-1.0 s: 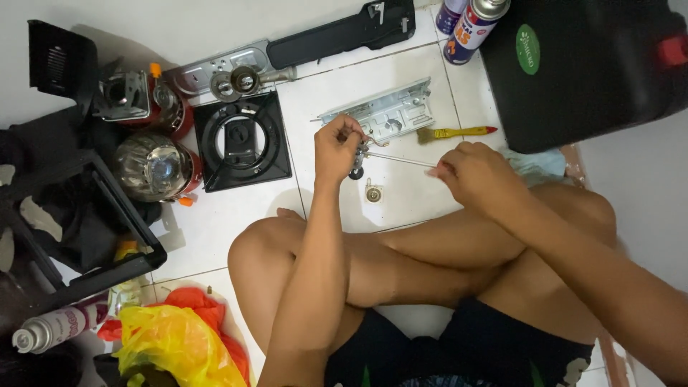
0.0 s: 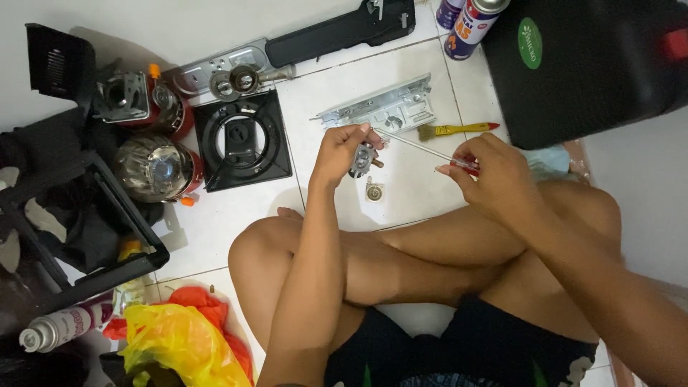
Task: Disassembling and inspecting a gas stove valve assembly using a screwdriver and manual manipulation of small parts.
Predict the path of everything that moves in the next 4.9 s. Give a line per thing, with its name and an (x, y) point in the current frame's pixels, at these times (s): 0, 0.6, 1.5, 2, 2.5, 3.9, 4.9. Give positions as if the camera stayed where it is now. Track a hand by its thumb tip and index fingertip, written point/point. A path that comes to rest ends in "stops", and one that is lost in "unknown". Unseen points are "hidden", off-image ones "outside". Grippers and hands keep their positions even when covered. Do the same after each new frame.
red-handled screwdriver: (432, 153) (418, 169) (422, 169) (423, 168) (423, 168) (405, 160) (407, 161)
left hand: (365, 125)/(378, 138) (356, 115)/(372, 133) (355, 113)/(371, 133) (358, 119)/(373, 136) (361, 121)/(373, 142) (355, 119)/(368, 136) (353, 116)/(368, 135)
right hand: (451, 168)/(460, 159) (433, 179)/(440, 180) (429, 178)/(439, 174) (440, 167)/(442, 196) (422, 175)/(437, 165) (427, 160)/(439, 143) (438, 162)/(441, 148)

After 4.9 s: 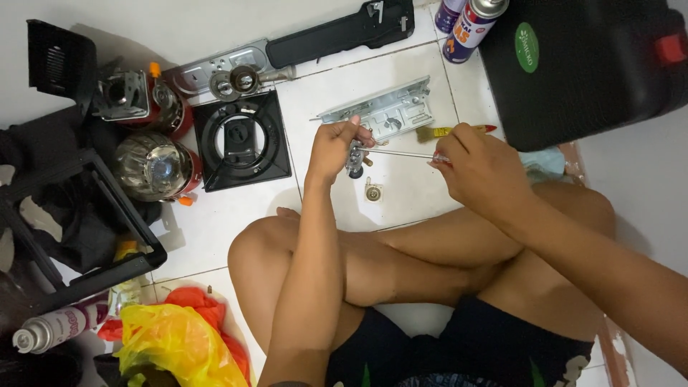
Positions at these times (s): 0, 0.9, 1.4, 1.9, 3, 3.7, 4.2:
red-handled screwdriver: (423, 156) (431, 150) (436, 146) (426, 170) (438, 155) stops
metal gas valve assembly: (356, 158) (356, 157) (359, 162) (374, 174) (357, 165) (360, 148) (362, 153)
left hand: (356, 117)/(370, 136) (355, 118)/(369, 134) (367, 128)/(374, 146) (388, 146)/(388, 165) (402, 157)/(392, 157) (346, 126)/(358, 127) (358, 135)/(366, 129)
right hand: (440, 163)/(444, 149) (448, 160)/(451, 145) (451, 159)/(455, 146) (430, 175)/(434, 173) (401, 155)/(389, 159) (412, 156)/(408, 155) (375, 156)/(365, 154)

